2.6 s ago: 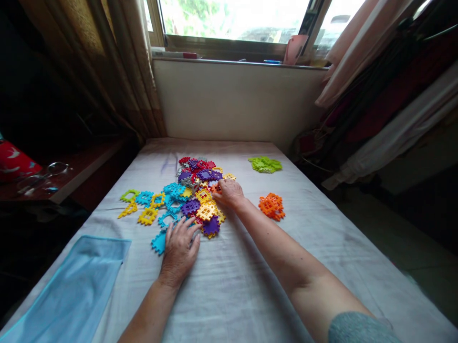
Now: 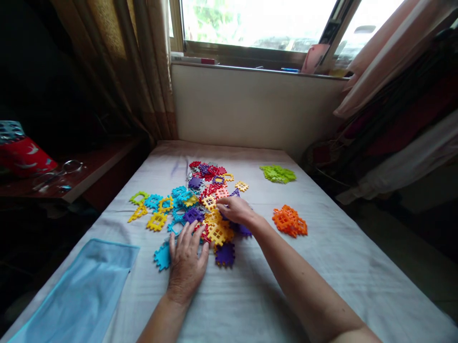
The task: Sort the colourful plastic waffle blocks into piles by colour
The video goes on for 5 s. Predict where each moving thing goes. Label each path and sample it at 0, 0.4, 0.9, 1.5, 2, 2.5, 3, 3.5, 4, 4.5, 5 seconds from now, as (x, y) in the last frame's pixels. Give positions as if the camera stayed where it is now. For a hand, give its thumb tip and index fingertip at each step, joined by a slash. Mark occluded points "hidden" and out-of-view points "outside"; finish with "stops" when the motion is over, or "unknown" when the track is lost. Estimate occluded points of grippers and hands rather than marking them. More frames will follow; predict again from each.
orange square waffle block: (218, 192) (218, 192) (269, 201) hidden hidden hidden hidden hidden hidden hidden hidden
small orange waffle block: hidden hidden hidden hidden (224, 186) (250, 192) (289, 209) hidden hidden hidden hidden
orange lattice waffle block: hidden hidden hidden hidden hidden hidden hidden hidden (210, 189) (223, 185) (287, 213)
right hand: (217, 205)/(215, 205) (218, 195)/(223, 190) (269, 206)/(270, 197) (273, 208)/(270, 201) (224, 187)/(222, 185) (256, 196)/(254, 197) (296, 210)/(294, 210) (215, 192)/(206, 187) (213, 191)/(212, 189) (223, 192)/(226, 184) (286, 219)/(290, 205)

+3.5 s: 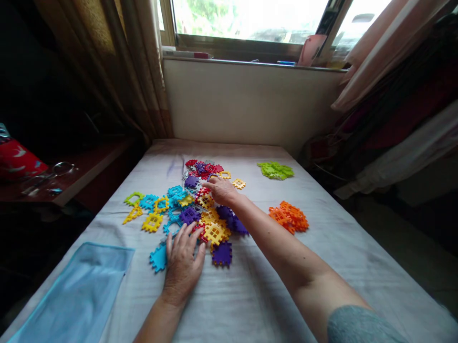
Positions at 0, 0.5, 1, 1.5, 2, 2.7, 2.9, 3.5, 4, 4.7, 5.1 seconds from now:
orange lattice waffle block: hidden (206, 188) (219, 184) (285, 210) hidden hidden hidden hidden hidden hidden hidden
pile of orange waffle blocks: (289, 217) (289, 217) (289, 217) (289, 217) (283, 204) (293, 190) stops
solid purple square block: (241, 228) (241, 228) (241, 228) (241, 228) (241, 228) (241, 228) (241, 228) (241, 228) (241, 228) (241, 228) (252, 224)
yellow open-frame block: (162, 204) (162, 204) (162, 204) (162, 204) (162, 204) (162, 204) (162, 204) hidden hidden (190, 202) (201, 206)
yellow slotted square block: (152, 223) (152, 223) (152, 223) (152, 223) (152, 223) (152, 223) (152, 223) (152, 223) (152, 223) (168, 235) (178, 243)
left hand: (199, 243)/(202, 230) (200, 243)/(203, 229) (200, 243)/(203, 230) (201, 242)/(202, 229) (201, 243)/(202, 230) (197, 242)/(199, 228) (183, 237)/(178, 222) (193, 206)/(187, 196) (198, 206)/(187, 194) (185, 197)/(176, 188) (187, 206)/(184, 198)
right hand: (212, 191)/(203, 187) (209, 191)/(209, 188) (219, 192)/(223, 183) (283, 216)/(287, 202) (270, 205)/(273, 196) (277, 188)/(280, 182) (266, 201)/(265, 193) (256, 209)/(253, 202) (255, 209)/(253, 203) (255, 209)/(252, 203) (255, 214)/(252, 209)

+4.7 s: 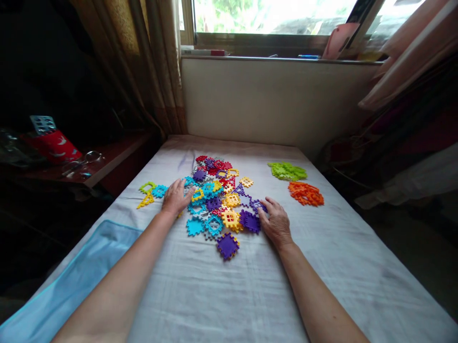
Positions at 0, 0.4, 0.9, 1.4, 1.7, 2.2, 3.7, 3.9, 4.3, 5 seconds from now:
solid purple square block: (252, 222) (254, 222) (262, 214) (291, 215) (293, 217) (293, 217) hidden hidden hidden hidden
solid purple square block: (244, 218) (244, 218) (244, 218) (244, 218) (244, 218) (257, 233) (294, 224) (294, 224) (294, 224) hidden
solid purple square block: (228, 247) (228, 247) (228, 247) (228, 247) (228, 247) (228, 247) (228, 247) (228, 247) (226, 242) (297, 221)
yellow open-frame block: (197, 194) (206, 199) stops
yellow slotted square block: (173, 222) (182, 230) stops
left hand: (192, 189)/(185, 181) (193, 198)/(191, 191) (173, 205)/(174, 200) (174, 204)/(173, 199) (175, 205)/(175, 199) (175, 206)/(176, 199) stops
right hand: (259, 207)/(258, 201) (258, 213)/(256, 207) (260, 220)/(261, 209) (284, 215)/(291, 210) (256, 223)/(255, 215) (249, 229)/(246, 217) (263, 229)/(258, 223) (236, 246)/(235, 236) (226, 254)/(227, 243) (313, 222)/(307, 221)

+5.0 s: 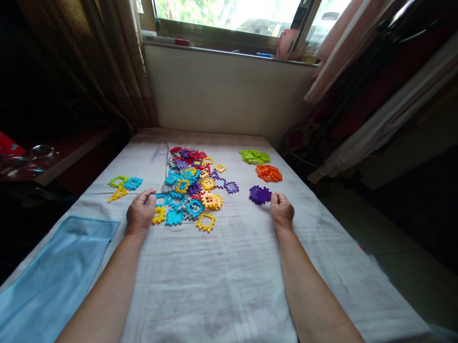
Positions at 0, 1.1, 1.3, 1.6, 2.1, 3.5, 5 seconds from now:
purple open-frame block: (231, 187) (229, 186) (234, 183) (245, 185) (248, 186) hidden hidden
purple lattice square block: (195, 188) (195, 188) (195, 188) (195, 188) (195, 188) (250, 187) (251, 191)
left hand: (153, 196)/(155, 191) (154, 196)/(156, 192) (154, 196)/(156, 192) (155, 196)/(157, 192) (155, 197)/(157, 192) (156, 197)/(159, 193) (214, 181)/(214, 180)
right hand: (273, 194)/(270, 194) (229, 191)/(234, 190) (237, 186)/(237, 190) (254, 184)/(251, 187) (242, 185)/(242, 181) (255, 183)/(254, 181) (279, 179)/(275, 181)

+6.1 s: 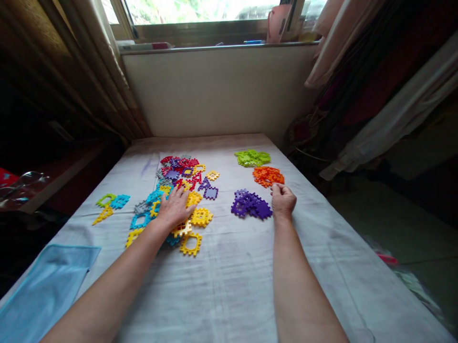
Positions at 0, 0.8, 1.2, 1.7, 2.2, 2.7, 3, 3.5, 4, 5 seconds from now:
purple triangle block: hidden hidden hidden (175, 205) (177, 201) (224, 191) (235, 195) hidden hidden hidden
solid purple square block: (210, 192) (210, 192) (210, 192) (210, 192) (210, 192) (210, 192) (210, 192) (210, 192) (214, 192) (229, 192)
left hand: (194, 204)/(190, 191) (175, 195)/(179, 189) (176, 204)/(178, 204) (166, 195)/(169, 185) (174, 200)/(176, 199) (221, 191)/(222, 191) (229, 194)/(232, 194) (213, 199)/(209, 194) (216, 198)/(212, 198) (208, 190)/(207, 186)

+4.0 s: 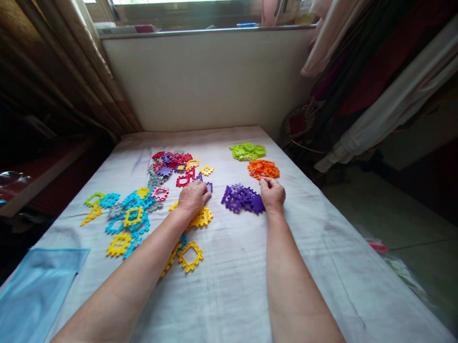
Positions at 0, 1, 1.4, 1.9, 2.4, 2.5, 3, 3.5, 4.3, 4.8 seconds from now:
solid purple square block: (208, 188) (223, 187) (223, 187) hidden hidden hidden hidden hidden hidden hidden
purple triangle block: (199, 178) (200, 179) (201, 179) (229, 186) hidden hidden hidden hidden hidden hidden
purple open-frame block: hidden (180, 168) (180, 168) (180, 168) (180, 168) (180, 168) (180, 168) (180, 168) (222, 174) (237, 184)
left hand: (209, 194)/(206, 194) (202, 185)/(200, 182) (200, 185)/(200, 185) (229, 190)/(228, 186) (209, 207)/(211, 203) (203, 203)/(204, 201) (190, 205)/(193, 201) (159, 184)/(168, 184) (161, 185)/(166, 184) (158, 185)/(163, 185)
right hand: (262, 179)/(259, 180) (261, 179)/(258, 180) (261, 179)/(259, 180) (261, 179)/(258, 180) (261, 180)/(258, 181) (261, 180)/(258, 181) (242, 175)/(240, 175) (179, 173)/(180, 165) (222, 182)/(226, 174) (236, 186)/(239, 179)

